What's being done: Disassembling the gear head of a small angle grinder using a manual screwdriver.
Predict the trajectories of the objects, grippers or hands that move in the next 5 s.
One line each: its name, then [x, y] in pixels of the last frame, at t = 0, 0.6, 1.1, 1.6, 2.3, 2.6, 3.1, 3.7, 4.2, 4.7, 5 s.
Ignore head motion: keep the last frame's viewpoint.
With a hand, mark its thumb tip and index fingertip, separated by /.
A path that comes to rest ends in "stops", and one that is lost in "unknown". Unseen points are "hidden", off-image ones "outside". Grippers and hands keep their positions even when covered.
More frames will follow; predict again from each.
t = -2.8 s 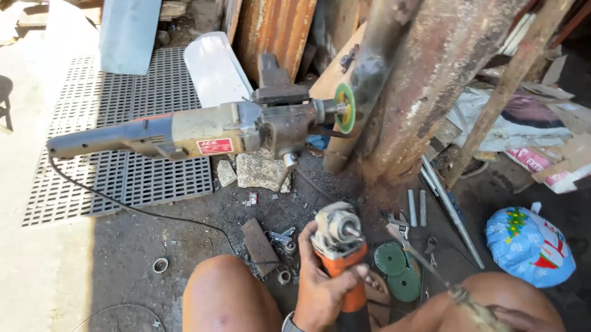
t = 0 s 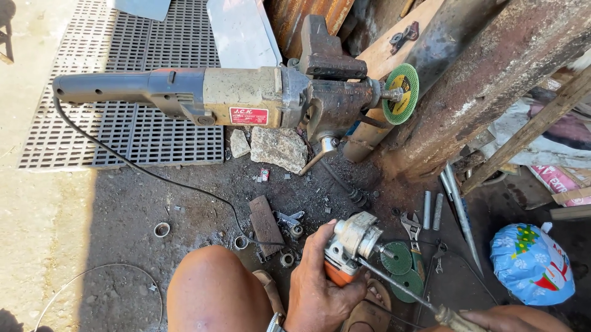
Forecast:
small orange angle grinder: [344, 264] [340, 260] [340, 262] [340, 265] [341, 260] [344, 261] [383, 269] [431, 289] stops
screwdriver with worn pale handle: [441, 314] hidden hidden [427, 320] [427, 309] [426, 312] [478, 322] outside outside outside outside
left hand: [364, 280]/[334, 223] [372, 277]/[333, 219] [372, 278]/[331, 220] [373, 280]/[332, 222] [366, 272]/[331, 215] [372, 272]/[331, 217] [408, 285]/[374, 224] [459, 307]/[423, 244] stops

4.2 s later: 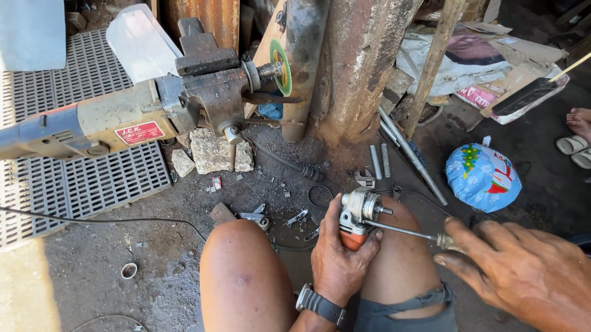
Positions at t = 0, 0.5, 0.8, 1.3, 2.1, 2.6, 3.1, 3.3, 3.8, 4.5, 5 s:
small orange angle grinder: [354, 231] [355, 230] [355, 230] [352, 229] [335, 236] [313, 238] [319, 236] [320, 234] [317, 232] stops
screwdriver with worn pale handle: [441, 241] [444, 238] [445, 238] [441, 236] [418, 232] [366, 233] [363, 224] [365, 227] stops
left hand: [378, 237]/[338, 195] [379, 237]/[340, 195] [380, 237]/[340, 195] [377, 235]/[337, 194] [359, 239]/[318, 202] [339, 241]/[290, 206] [338, 246]/[303, 206] [334, 248]/[306, 206] [330, 244]/[302, 203] stops
right hand: [447, 272]/[446, 226] [457, 262]/[461, 233] [448, 263]/[462, 232] [456, 254]/[457, 237] [431, 246]/[417, 226] [340, 237]/[335, 231] [339, 227]/[340, 229] [339, 226]/[339, 229] [337, 225]/[339, 230] [341, 222]/[339, 226] [340, 220]/[338, 223]

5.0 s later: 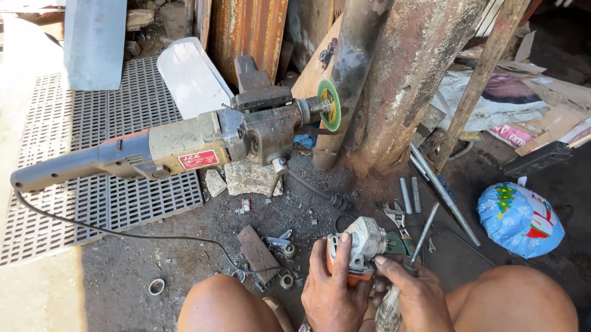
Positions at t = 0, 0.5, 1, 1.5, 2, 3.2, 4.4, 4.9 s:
small orange angle grinder: [357, 264] [354, 261] [351, 262] [351, 261] [348, 260] [347, 254] [346, 253] [351, 227]
screwdriver with worn pale handle: [409, 267] [402, 269] [402, 272] [402, 266] [400, 258] [399, 257] [399, 255] [408, 237]
left hand: [370, 280]/[345, 236] [364, 273]/[340, 232] [363, 275]/[337, 233] [363, 277]/[337, 234] [367, 274]/[333, 231] [361, 267]/[335, 226] [359, 264]/[332, 225] [359, 243]/[343, 203]
right hand: [381, 257]/[378, 260] [376, 257]/[374, 261] [373, 260]/[374, 274] [373, 258]/[372, 267] [366, 256]/[366, 258] [369, 250]/[370, 254] [366, 249]/[367, 249] [374, 231]/[372, 237]

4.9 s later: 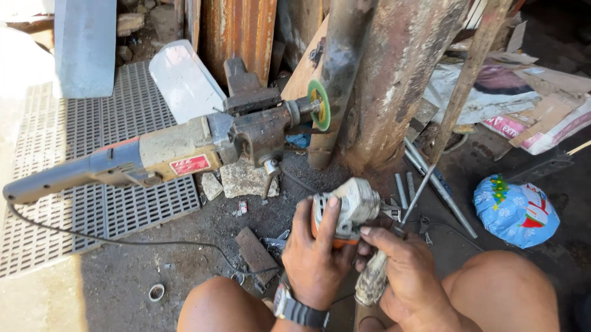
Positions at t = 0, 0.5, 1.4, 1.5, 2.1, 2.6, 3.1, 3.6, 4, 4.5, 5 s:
small orange angle grinder: [343, 225] [337, 158] [333, 157] [334, 156] [310, 163] [281, 191] [257, 194] [253, 186] [256, 181] [257, 175] [258, 170]
screwdriver with worn pale handle: [398, 232] [383, 169] [375, 167] [377, 166] [387, 169] [397, 223] [357, 210] [346, 208] [347, 203] [342, 178] [343, 159]
left hand: [351, 240]/[332, 202] [338, 176]/[339, 131] [332, 178]/[329, 127] [332, 178]/[329, 125] [331, 176]/[304, 127] [284, 170]/[266, 143] [272, 187]/[245, 142] [276, 183]/[246, 142] [280, 182]/[250, 141] [284, 180]/[248, 141] [286, 172]/[247, 140]
right hand: [365, 228]/[363, 234] [359, 165]/[358, 164] [349, 164]/[346, 161] [354, 159]/[348, 168] [369, 170]/[366, 162] [390, 238]/[379, 218] [370, 226]/[367, 204] [358, 220]/[355, 201] [361, 216]/[355, 196] [360, 187]/[351, 164] [355, 172]/[359, 155]

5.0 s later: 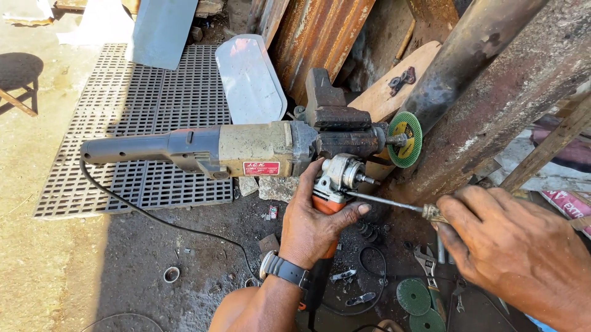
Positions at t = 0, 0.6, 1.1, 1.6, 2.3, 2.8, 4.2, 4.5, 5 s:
small orange angle grinder: [330, 197] [347, 194] [367, 198] [379, 200] [368, 197] [364, 195] [352, 191] stops
screwdriver with worn pale handle: [428, 212] [425, 199] [411, 190] [430, 197] [418, 199] [413, 193] [400, 187] stops
left hand: [363, 209]/[324, 160] [380, 208]/[330, 159] [382, 218]/[352, 160] [385, 223]/[371, 165] [373, 218]/[358, 163] [371, 217]/[354, 161] [364, 202]/[342, 154] stops
right hand: [440, 231]/[450, 213] [406, 211]/[397, 202] [388, 195]/[386, 192] [399, 200]/[394, 203] [389, 199]/[384, 202] [383, 198]/[384, 197] [368, 194]/[372, 200] stops

